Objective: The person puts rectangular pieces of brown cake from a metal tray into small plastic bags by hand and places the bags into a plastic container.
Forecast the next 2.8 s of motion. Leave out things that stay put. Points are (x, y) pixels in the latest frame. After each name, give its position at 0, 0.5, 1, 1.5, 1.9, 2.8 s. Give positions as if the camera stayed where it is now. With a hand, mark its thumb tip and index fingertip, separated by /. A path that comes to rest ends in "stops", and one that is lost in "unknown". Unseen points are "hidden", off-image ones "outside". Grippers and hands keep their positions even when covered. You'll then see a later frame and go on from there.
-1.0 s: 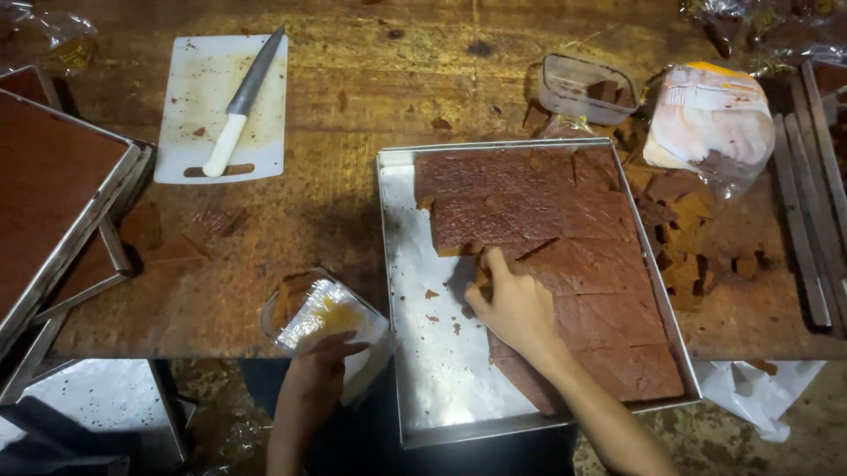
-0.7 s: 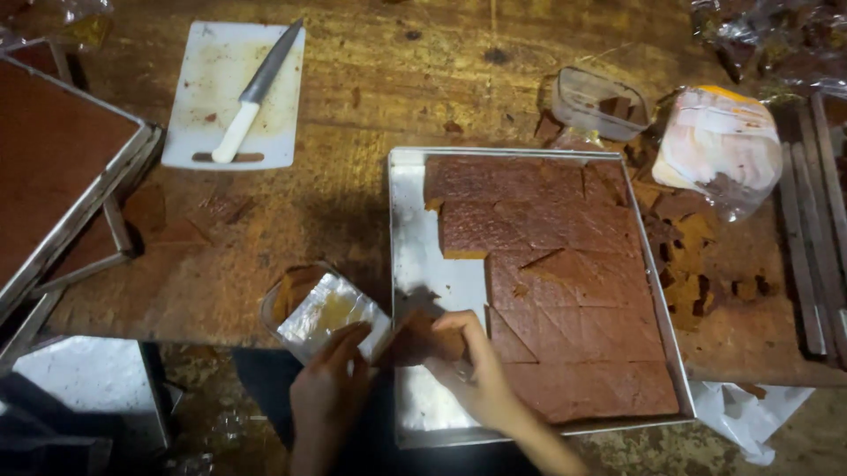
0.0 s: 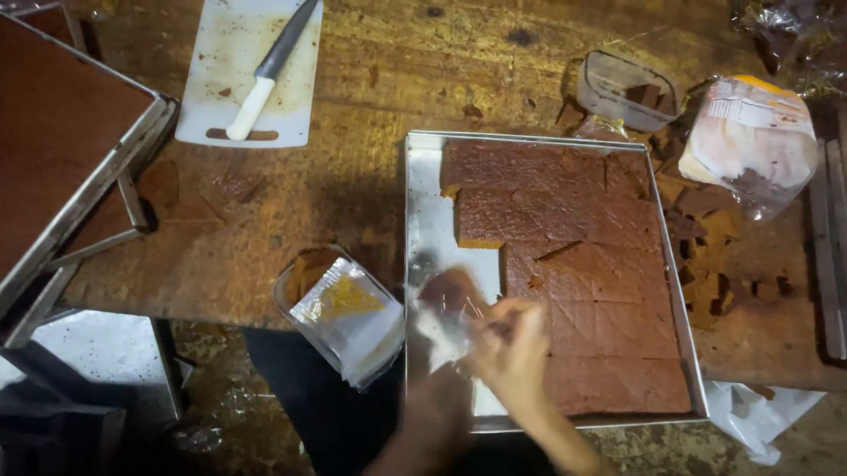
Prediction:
brown cake piece: (479, 227) (479, 227) (477, 224) (474, 224) (485, 238) (427, 272)
small clear plastic bag: (347, 315) (347, 315) (347, 315) (347, 315) (352, 298) (420, 260)
left hand: (455, 352)/(467, 328) (405, 334)/(400, 306) (379, 328)/(372, 333) (387, 327)/(363, 349) (364, 331)/(362, 332) (439, 339)/(442, 306)
right hand: (474, 334)/(488, 315) (493, 247)/(508, 195) (452, 247)/(465, 233) (479, 238)/(480, 219) (496, 250)/(508, 230) (444, 325)/(445, 317)

